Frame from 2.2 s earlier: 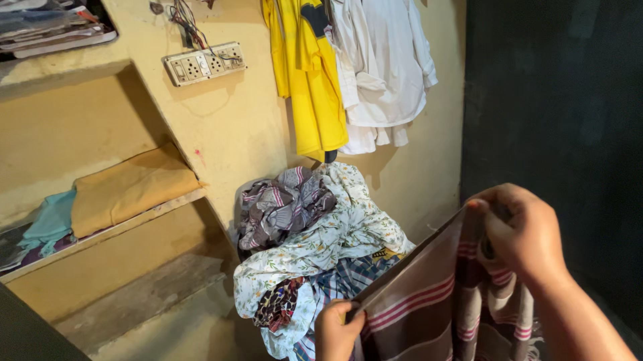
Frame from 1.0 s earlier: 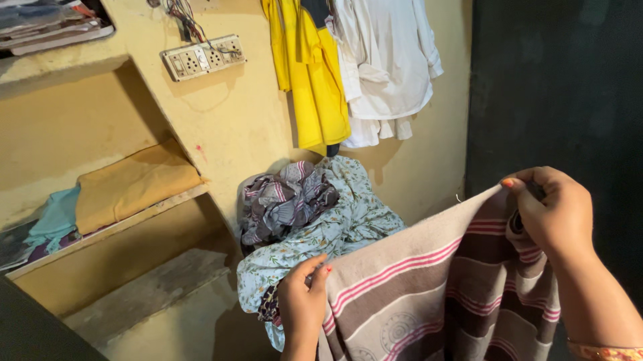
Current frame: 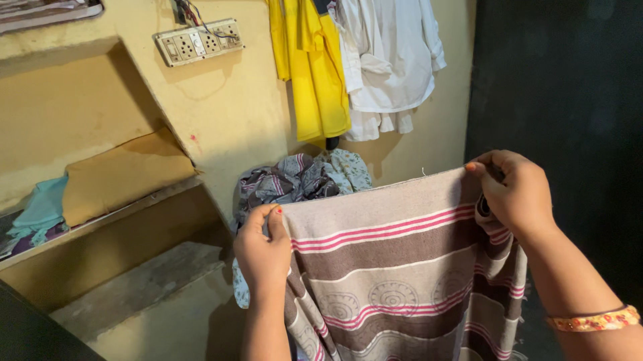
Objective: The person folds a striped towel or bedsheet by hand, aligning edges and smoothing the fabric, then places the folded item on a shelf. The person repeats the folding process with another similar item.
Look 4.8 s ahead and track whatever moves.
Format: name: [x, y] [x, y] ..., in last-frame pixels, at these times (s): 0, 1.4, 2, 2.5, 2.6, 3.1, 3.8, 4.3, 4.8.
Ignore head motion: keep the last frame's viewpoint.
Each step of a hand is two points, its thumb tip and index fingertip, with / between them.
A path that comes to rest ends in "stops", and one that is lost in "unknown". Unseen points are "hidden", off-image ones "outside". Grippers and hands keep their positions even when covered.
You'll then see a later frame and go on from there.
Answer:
brown and pink striped cloth: [402, 271] [409, 288] [430, 272] [426, 283] [420, 283] [423, 279] [428, 282] [429, 285] [430, 298]
left hand: [276, 209]/[276, 205] [354, 254]/[354, 243] [308, 266]/[308, 259] [279, 261]/[277, 258] [277, 248]/[277, 249] [385, 249]/[376, 246] [377, 285]/[373, 268] [360, 262]/[358, 255] [370, 259]/[369, 256]
right hand: [475, 168]/[475, 163] [399, 198]/[403, 197] [477, 146]/[479, 152] [480, 153]/[484, 160] [468, 159]/[471, 166] [419, 177]/[423, 180] [420, 182]/[425, 184] [448, 178]/[450, 185] [454, 197]/[468, 204]

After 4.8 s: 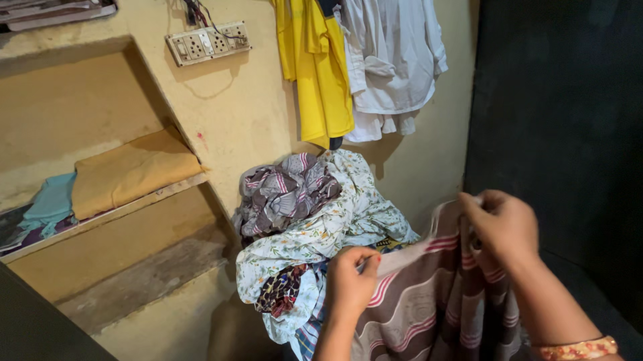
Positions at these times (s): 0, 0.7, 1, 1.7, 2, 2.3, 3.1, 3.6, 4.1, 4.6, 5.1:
brown and pink striped cloth: [437, 296] [435, 319] [446, 305] [460, 291] [454, 287] [451, 283] [376, 271] [333, 210] [299, 172] [311, 214] [320, 224]
left hand: [377, 258]/[376, 255] [406, 278]/[400, 274] [378, 280]/[373, 273] [349, 266]/[346, 264] [341, 265]/[355, 258] [338, 264]/[332, 269] [234, 233]/[228, 233] [171, 179]/[175, 176] [195, 142]/[197, 140] [225, 173]/[219, 177] [291, 199]/[290, 202]
right hand: [460, 197]/[474, 204] [414, 257]/[425, 273] [457, 225]/[460, 247] [520, 193]/[516, 215] [518, 189]/[518, 209] [509, 183]/[511, 205] [436, 180]/[452, 188] [377, 89]/[403, 97] [319, 58]/[344, 63] [318, 94]/[325, 95] [333, 181]/[335, 171]

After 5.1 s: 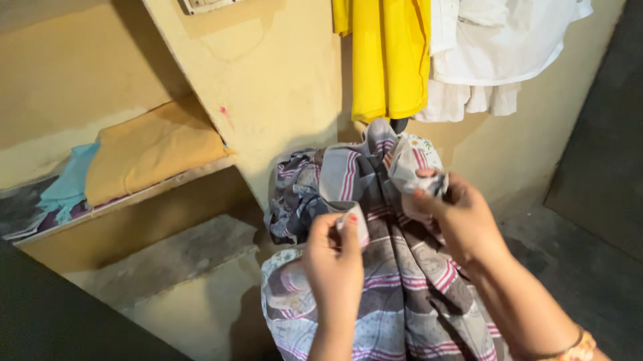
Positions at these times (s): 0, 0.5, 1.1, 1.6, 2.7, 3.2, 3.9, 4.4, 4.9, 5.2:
brown and pink striped cloth: [392, 261] [403, 294] [371, 322] [408, 360] [468, 359] outside outside outside outside outside
left hand: [352, 221]/[350, 224] [397, 271]/[395, 275] [413, 356]/[408, 339] outside outside/[457, 354] [442, 328]/[432, 319] [436, 286]/[446, 273] [343, 252]/[341, 238] [338, 254]/[338, 242] [293, 266]/[287, 256]
right hand: [415, 195]/[418, 177] [429, 251]/[435, 251] [425, 352]/[423, 342] outside outside outside outside outside outside outside

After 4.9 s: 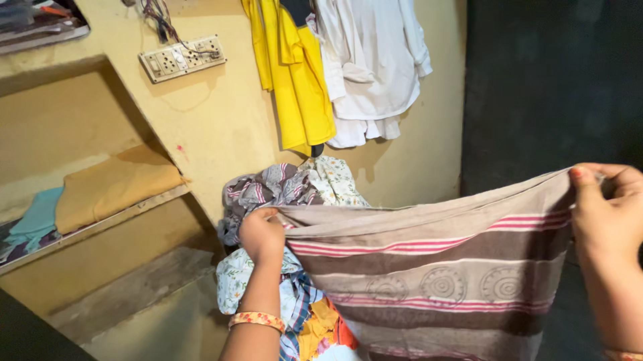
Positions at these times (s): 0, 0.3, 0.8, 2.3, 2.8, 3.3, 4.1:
brown and pink striped cloth: [432, 276] [417, 273] [422, 262] [440, 242] [389, 257] [374, 257] [382, 269]
left hand: [272, 217]/[272, 212] [244, 232]/[240, 227] [234, 250]/[222, 244] [226, 239]/[241, 243] [178, 219]/[193, 221] [105, 195]/[129, 190] [153, 248]/[157, 239]
right hand: [579, 167]/[581, 171] [541, 172]/[542, 176] [542, 134]/[539, 136] [556, 63]/[557, 69] [537, 69]/[538, 74] [521, 70]/[523, 59] [496, 126]/[487, 124]

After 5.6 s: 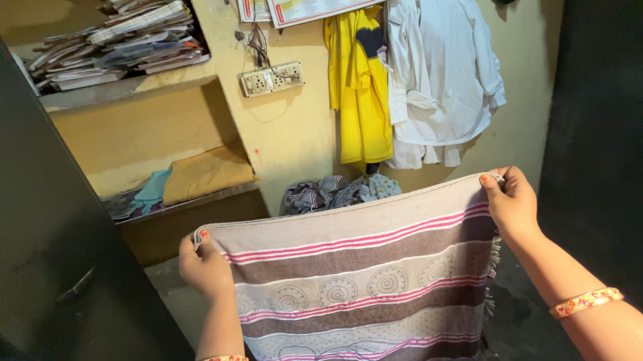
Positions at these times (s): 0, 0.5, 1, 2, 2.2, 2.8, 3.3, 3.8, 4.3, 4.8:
brown and pink striped cloth: [362, 281] [377, 286] [390, 294] [386, 298] [393, 303] [409, 321] [409, 317] [421, 311] [402, 295] [393, 250]
left hand: [206, 233]/[204, 235] [216, 247]/[219, 243] [278, 246]/[274, 260] [307, 255]/[305, 268] [351, 246]/[350, 255] [360, 238]/[394, 255] [383, 253]/[384, 258] [368, 336]/[357, 306] [340, 266]/[324, 253] [331, 191]/[322, 164]
right hand: [485, 177]/[488, 176] [522, 179]/[521, 179] [473, 213]/[474, 218] [449, 229]/[451, 235] [419, 240]/[420, 246] [396, 248]/[396, 251] [409, 259]/[407, 249] [444, 246]/[445, 228] [473, 223]/[469, 201] [467, 142]/[457, 136]

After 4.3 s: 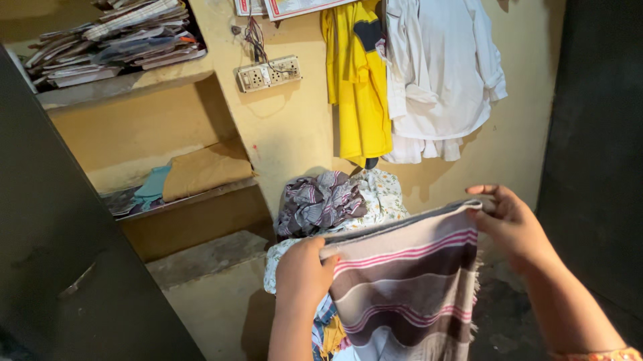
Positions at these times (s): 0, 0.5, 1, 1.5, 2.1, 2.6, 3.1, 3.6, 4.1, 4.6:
brown and pink striped cloth: [402, 286] [393, 239] [384, 234] [377, 216] [368, 217] [384, 218] [386, 216] [373, 182] [342, 171] [333, 173]
left hand: [339, 258]/[323, 245] [332, 179]/[322, 152] [291, 164]/[281, 137] [278, 152]/[273, 129] [284, 134]/[272, 114] [294, 130]/[294, 107] [298, 140]/[298, 116] [295, 115]/[293, 93] [278, 119]/[276, 107] [275, 135]/[272, 129]
right hand: [471, 213]/[467, 191] [465, 133]/[455, 127] [456, 120]/[450, 103] [450, 100]/[445, 79] [435, 89]/[432, 75] [458, 72]/[457, 68] [469, 66]/[463, 69] [433, 62]/[428, 62] [380, 85]/[379, 81] [351, 108]/[355, 107]

